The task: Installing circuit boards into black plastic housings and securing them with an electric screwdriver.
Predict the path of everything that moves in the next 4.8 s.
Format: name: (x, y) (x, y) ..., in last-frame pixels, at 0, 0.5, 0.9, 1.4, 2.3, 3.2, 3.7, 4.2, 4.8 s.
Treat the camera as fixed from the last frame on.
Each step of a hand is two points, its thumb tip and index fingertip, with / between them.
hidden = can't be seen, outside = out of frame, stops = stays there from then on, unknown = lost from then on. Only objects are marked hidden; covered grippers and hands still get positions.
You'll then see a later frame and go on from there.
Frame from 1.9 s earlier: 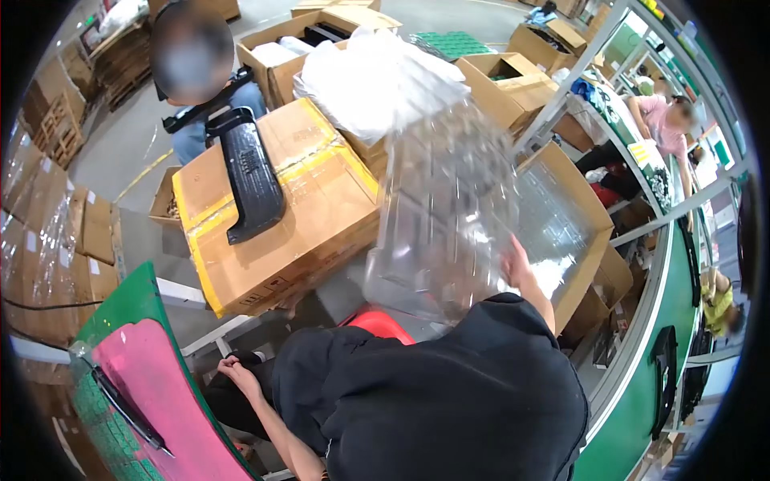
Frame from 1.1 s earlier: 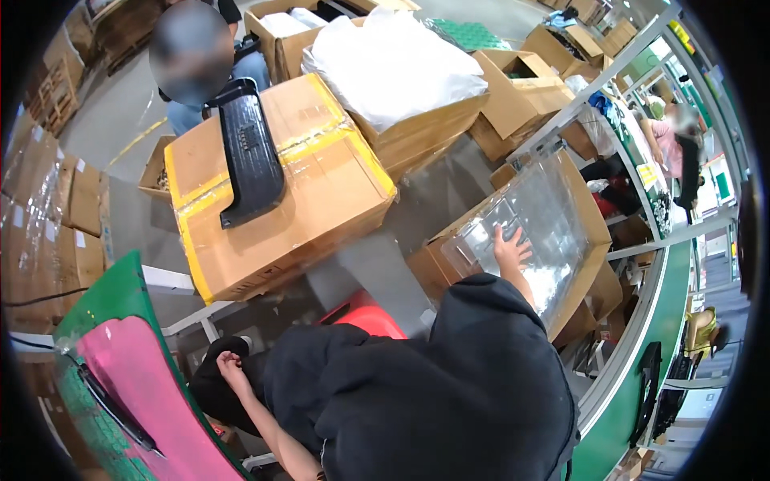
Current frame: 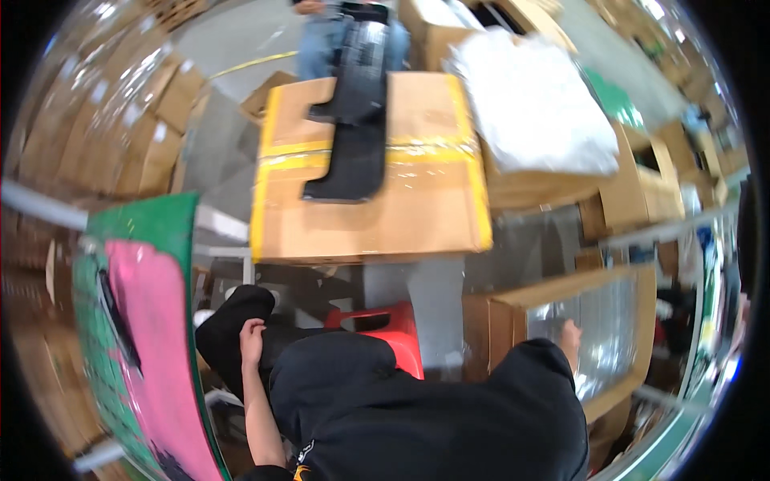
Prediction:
black plastic housing: (359, 70) (359, 70) (361, 100) (231, 243) (201, 392) (207, 381) stops
green circuit board: hidden (151, 307) (151, 307) (151, 307) (147, 314) (130, 346) (213, 324) (221, 344) (198, 355)
left hand: (259, 327)/(262, 322) (259, 337)/(259, 332) (248, 361)/(248, 355) outside (206, 480)/outside (152, 453)/(119, 444) (173, 415)/(147, 397) (189, 411)/(161, 400) (188, 415)/(158, 399)
right hand: (569, 311)/(583, 316) (373, 117)/(387, 106) (335, 98)/(342, 102) (255, 174)/(228, 183) (124, 375)/(112, 379) (100, 444)/(78, 428) (158, 368)/(130, 357) (177, 357)/(149, 353) (142, 346)/(113, 334)

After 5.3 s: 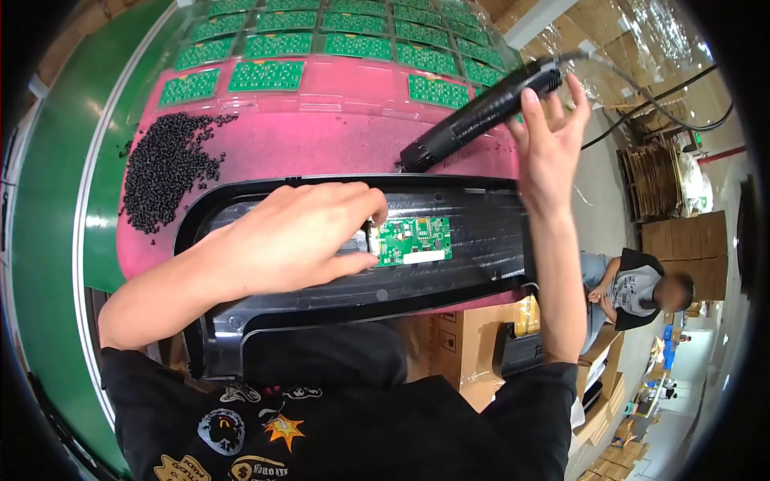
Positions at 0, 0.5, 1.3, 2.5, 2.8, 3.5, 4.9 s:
black electric screwdriver: (481, 114) (552, 175) (562, 253) (547, 292) (574, 243) (559, 198) (501, 239)
left hand: (364, 258)/(372, 218) (388, 242)/(387, 204) (381, 266)/(377, 249) (388, 250)/(398, 239) (373, 232)/(376, 223) (366, 276)/(363, 259) (371, 234)/(379, 219)
right hand: (519, 93)/(541, 76) (663, 154)/(598, 96) (678, 261)/(629, 174) (659, 376)/(652, 276) (683, 300)/(634, 196) (630, 186)/(557, 148) (679, 333)/(566, 155)

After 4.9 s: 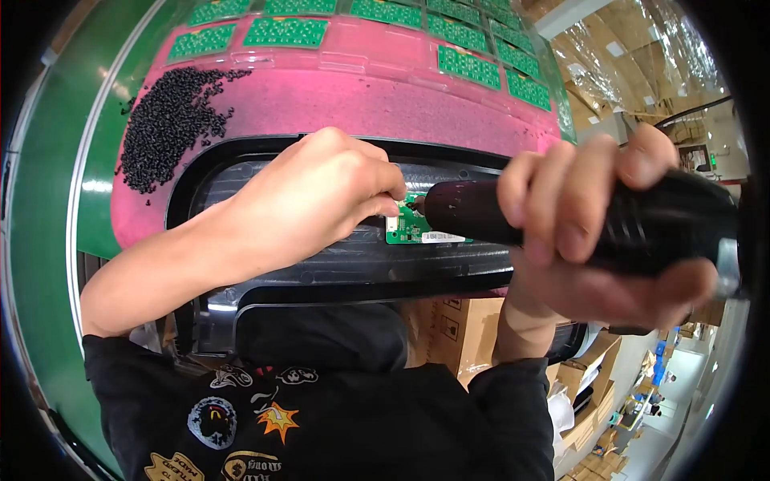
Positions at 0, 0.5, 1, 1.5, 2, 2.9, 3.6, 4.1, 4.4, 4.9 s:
black electric screwdriver: (577, 219) (565, 162) (557, 136) (582, 221) (564, 223) (584, 269) (572, 284) (599, 239) (596, 237) (595, 244)
left hand: (390, 207)/(401, 190) (382, 183)/(363, 170) (372, 197)/(367, 183) (396, 210)/(395, 191) (401, 208)/(382, 193) (399, 233)/(398, 210) (376, 246)/(394, 230) (390, 227)/(401, 195) (380, 231)/(392, 202) unknown
right hand: (723, 347)/(640, 137) (629, 168)/(491, 97) (594, 150)/(479, 90) (716, 286)/(670, 181) (677, 282)/(567, 182) (669, 425)/(670, 256) (672, 389)/(659, 274) (676, 279)/(618, 198) (669, 275)/(610, 192) (669, 280)/(606, 193)

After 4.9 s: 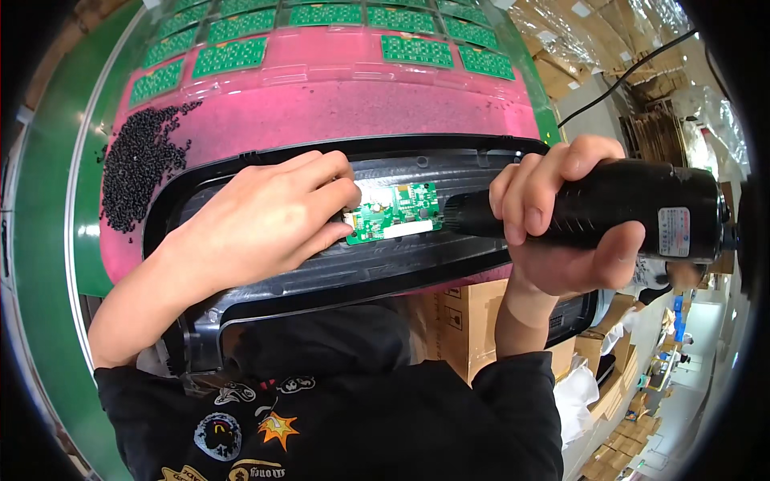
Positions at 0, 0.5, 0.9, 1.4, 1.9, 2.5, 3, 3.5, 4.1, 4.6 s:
black plastic housing: (355, 226) (355, 226) (355, 226) (355, 226) (355, 226) (361, 234) (105, 122) (32, 334) (36, 361) (36, 361)
black plastic housing: (570, 316) (570, 316) (570, 316) (570, 316) (570, 316) (570, 316) (570, 316) (549, 308) (567, 286) (392, 237)
green circuit board: (392, 212) (391, 210) (391, 210) (391, 210) (391, 210) (407, 205) (91, 139) (43, 241) (30, 354) (30, 354)
black electric screwdriver: (580, 210) (561, 219) (543, 245) (581, 207) (579, 187) (491, 83) (449, 96) stops
right hand: (661, 241)/(567, 149) (678, 276)/(616, 177) (681, 355)/(649, 209) (673, 218)/(578, 141) (632, 208)/(542, 141) (562, 82)/(539, 81) (605, 266)/(613, 270) (535, 284)/(539, 303) (558, 312)/(566, 300) (539, 305)/(538, 293)

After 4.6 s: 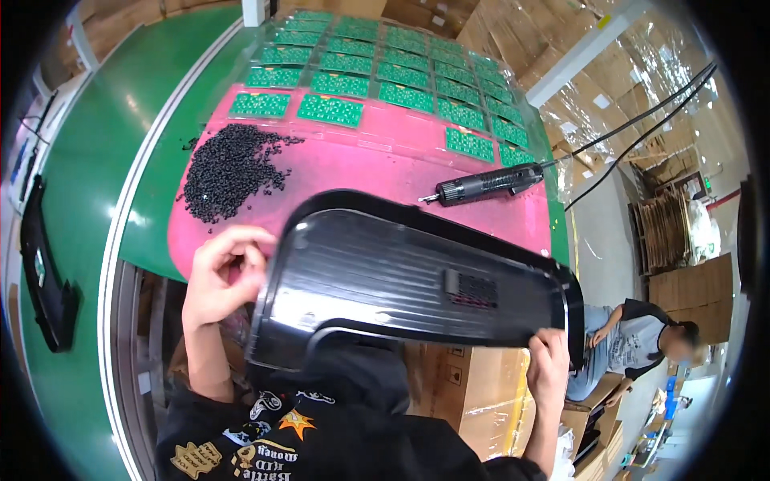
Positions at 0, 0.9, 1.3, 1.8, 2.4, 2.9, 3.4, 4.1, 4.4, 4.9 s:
black plastic housing: (421, 286) (382, 266) (379, 269) stops
green circuit board: (469, 144) (456, 140) (464, 140) (430, 194) (436, 260) (419, 263) stops
black electric screwdriver: (488, 184) (488, 184) (488, 184) (488, 184) (488, 184) (488, 184) (488, 184) (490, 179) (491, 152) (527, 211)
bunch of small black screws: hidden hidden hidden hidden hidden hidden hidden (249, 172) (242, 169) (416, 221)
left hand: (262, 269)/(263, 240) (197, 251)/(206, 282) (200, 255)/(198, 288) (399, 323)/(414, 184) (395, 284)/(418, 232) unknown
right hand: (533, 353)/(533, 341) (465, 146)/(441, 110) (466, 129)/(461, 112) (475, 188)/(453, 144) (461, 289)/(475, 240) (446, 289)/(455, 245) (450, 286)/(462, 236) (523, 163)/(522, 149) (501, 126)/(510, 107) (631, 200)/(584, 156)

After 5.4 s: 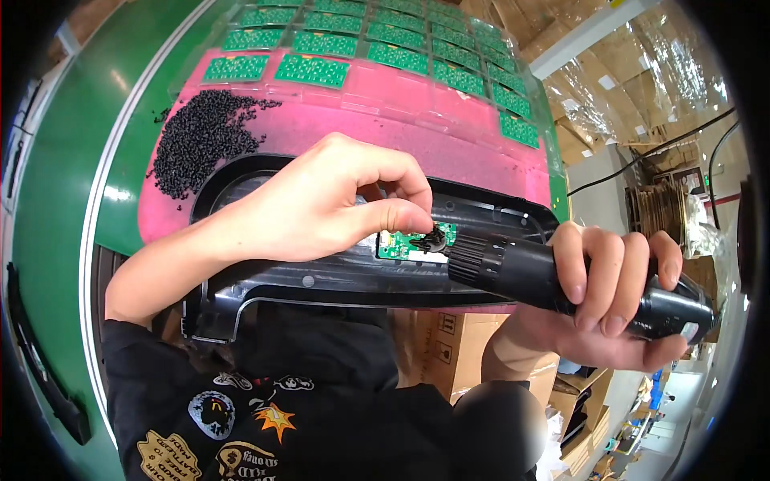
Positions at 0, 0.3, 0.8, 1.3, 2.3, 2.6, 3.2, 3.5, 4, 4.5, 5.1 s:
black electric screwdriver: (575, 283) (581, 296) (571, 296) (566, 289) (569, 217) (560, 205) (548, 237) (535, 249) (525, 201) (503, 157) (515, 236)
bunch of small black screws: (431, 238) (451, 240) (440, 237) (424, 242) (469, 223) (464, 218) (449, 230) (422, 232) (404, 215) (381, 208) (410, 217)
left hand: (415, 223)/(413, 213) (408, 233)/(398, 221) (401, 252)/(405, 231) (403, 269)/(420, 223) (388, 226)/(383, 213) (371, 249)/(388, 234) (376, 249)/(392, 237) (390, 237)/(398, 221) (379, 206)/(381, 194) (378, 201)/(375, 186) (391, 227)/(393, 208)
right hand: (678, 342)/(671, 271) (671, 373)/(676, 304) (669, 378)/(675, 304) (660, 375)/(661, 285) (645, 224)/(576, 169) (627, 203)/(552, 166) (673, 289)/(624, 215) (667, 339)/(650, 258) (637, 208)/(528, 141) (520, 136)/(440, 129) (676, 313)/(628, 215)

